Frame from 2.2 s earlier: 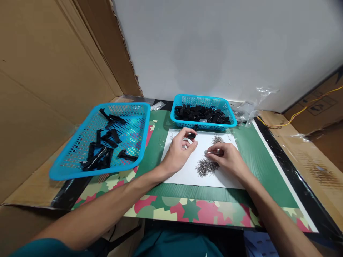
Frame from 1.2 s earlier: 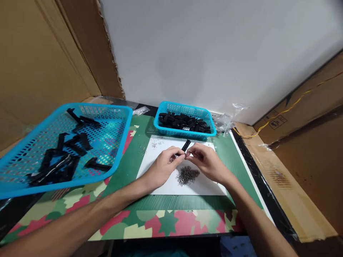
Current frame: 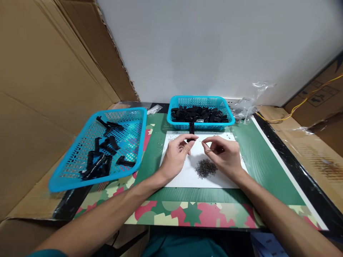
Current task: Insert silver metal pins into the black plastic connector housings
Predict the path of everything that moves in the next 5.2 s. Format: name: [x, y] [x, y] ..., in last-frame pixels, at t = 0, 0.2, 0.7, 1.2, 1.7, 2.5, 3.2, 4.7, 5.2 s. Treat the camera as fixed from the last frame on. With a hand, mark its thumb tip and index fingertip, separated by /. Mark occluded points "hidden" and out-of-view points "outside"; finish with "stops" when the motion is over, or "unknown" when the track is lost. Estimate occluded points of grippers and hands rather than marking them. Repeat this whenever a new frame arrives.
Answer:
black plastic connector housing: [192, 131] [195, 134] [200, 135] [200, 136] [201, 138] [198, 148] [203, 147] [195, 150] [202, 142]
thin metal rod tool: hidden [213, 161] [211, 170] [210, 170] [210, 169] [215, 159] [212, 142] [206, 140] [233, 122]
left hand: [197, 141]/[197, 139] [203, 148]/[189, 132] [202, 149]/[197, 132] [202, 150]/[201, 132] [202, 150]/[200, 135] [200, 141]/[206, 143] [198, 151]/[199, 146] [196, 153]/[198, 152] [196, 145]/[196, 141]
right hand: [205, 144]/[203, 145] [210, 145]/[204, 149] [208, 147]/[202, 153] [209, 149]/[203, 154] [207, 149]/[202, 153] [205, 146]/[202, 147] [211, 139]/[202, 138] [203, 141]/[202, 145] [233, 123]/[227, 127]

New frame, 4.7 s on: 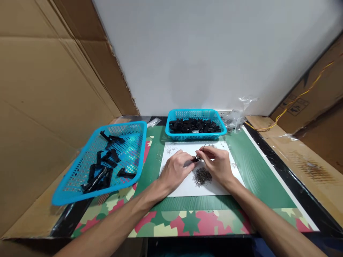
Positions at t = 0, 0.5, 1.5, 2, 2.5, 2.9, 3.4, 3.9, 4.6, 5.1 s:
black plastic connector housing: [193, 160] [199, 152] [192, 147] [201, 155] [203, 156] [199, 152] [199, 159] [202, 162] stops
thin metal rod tool: [202, 149] [225, 132] hidden hidden hidden hidden hidden hidden hidden hidden
left hand: [194, 162]/[196, 162] [193, 155]/[194, 151] [196, 156]/[196, 153] [203, 161]/[201, 165] [203, 163]/[201, 167] [200, 159]/[199, 163] [199, 159]/[203, 155] [203, 163]/[206, 168] [202, 166]/[209, 164] [201, 165]/[208, 164]
right hand: [199, 150]/[199, 155] [225, 133]/[221, 137] [208, 158]/[208, 161] [201, 163]/[203, 164] [201, 163]/[202, 164] [202, 159]/[203, 161] [210, 155]/[213, 158] [207, 161]/[210, 164] [210, 163]/[210, 165] [209, 163]/[210, 167]

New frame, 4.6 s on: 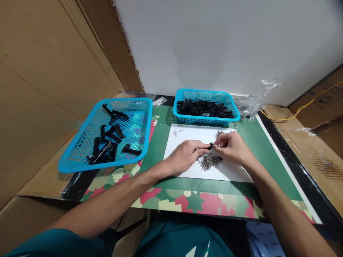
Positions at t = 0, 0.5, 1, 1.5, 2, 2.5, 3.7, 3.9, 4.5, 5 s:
thin metal rod tool: hidden hidden [222, 131] [217, 136] [216, 138] [215, 135] hidden hidden hidden hidden
left hand: [208, 150]/[215, 149] [207, 148]/[213, 149] [207, 148]/[211, 149] [208, 147]/[208, 155] [207, 147]/[206, 158] [204, 148]/[209, 151] [236, 101]/[229, 103] [239, 99]/[234, 101] [139, 109]/[138, 111] [120, 122]/[121, 118]
right hand: [216, 147]/[215, 150] [215, 147]/[216, 151] [223, 134]/[217, 134] [214, 131]/[219, 136] [212, 135]/[217, 140] [208, 135]/[214, 142] [235, 119]/[232, 126] [236, 119]/[234, 126] [221, 134]/[215, 132] [225, 132]/[219, 131]

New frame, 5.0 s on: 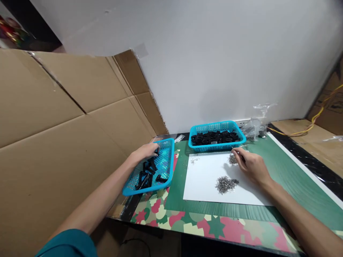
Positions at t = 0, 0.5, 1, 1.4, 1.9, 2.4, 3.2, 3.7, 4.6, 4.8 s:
black plastic connector housing: [156, 151] [159, 138] [200, 141] [210, 153] [210, 154] [214, 159] [216, 162] [218, 165] stops
left hand: [158, 157]/[159, 154] [160, 134]/[158, 135] [207, 141]/[202, 140] [215, 159]/[212, 151] [213, 155]/[217, 155] [219, 163]/[222, 163] [221, 164]/[223, 156] [227, 171]/[228, 165] [227, 171]/[229, 169] [227, 170]/[229, 169]
right hand: [234, 153]/[231, 153] [230, 158]/[230, 162] [233, 159]/[229, 159] [230, 164]/[228, 165] [229, 162]/[229, 163] [224, 157]/[229, 159] [231, 159]/[234, 161] [232, 164]/[233, 165] stops

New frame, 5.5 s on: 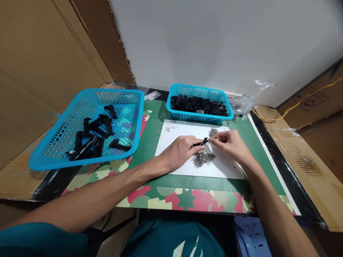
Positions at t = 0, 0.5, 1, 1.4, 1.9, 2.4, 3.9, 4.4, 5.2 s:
black plastic connector housing: [200, 143] [200, 144] [202, 144] [201, 144] [202, 144] [200, 143] [192, 128] [194, 129] [199, 137]
left hand: [205, 148]/[207, 143] [203, 149]/[206, 141] [204, 149]/[207, 142] [205, 148]/[207, 145] [205, 148]/[207, 145] [203, 147]/[206, 142] [195, 130]/[197, 129] [196, 131]/[201, 131] [202, 143]/[201, 145]
right hand: [210, 140]/[211, 145] [215, 129]/[215, 134] [212, 129]/[212, 136] [211, 130]/[211, 136] [211, 130]/[213, 138] [213, 127]/[213, 134] [206, 148]/[205, 150] [206, 148]/[206, 151] [204, 144]/[204, 145]

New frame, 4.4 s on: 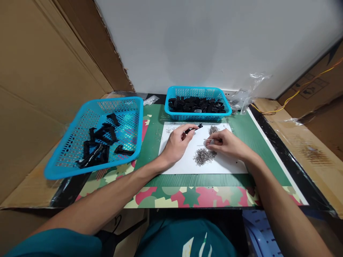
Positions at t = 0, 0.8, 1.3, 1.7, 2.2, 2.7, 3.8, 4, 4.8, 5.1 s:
black plastic connector housing: [193, 128] [199, 135] [196, 131] [197, 132] [197, 132] [197, 133] [200, 133] stops
left hand: [195, 130]/[200, 129] [202, 142]/[202, 144] [199, 139]/[201, 140] [199, 140]/[202, 140] [199, 140]/[202, 141] [198, 142]/[202, 142] [203, 142]/[204, 143] stops
right hand: [207, 146]/[207, 149] [204, 142]/[205, 143] [206, 142]/[207, 145] [205, 144]/[207, 148] [207, 145]/[206, 146] [206, 145]/[208, 146] [204, 140]/[206, 142] [204, 139]/[206, 142] [205, 140]/[204, 139] [204, 139]/[205, 142]

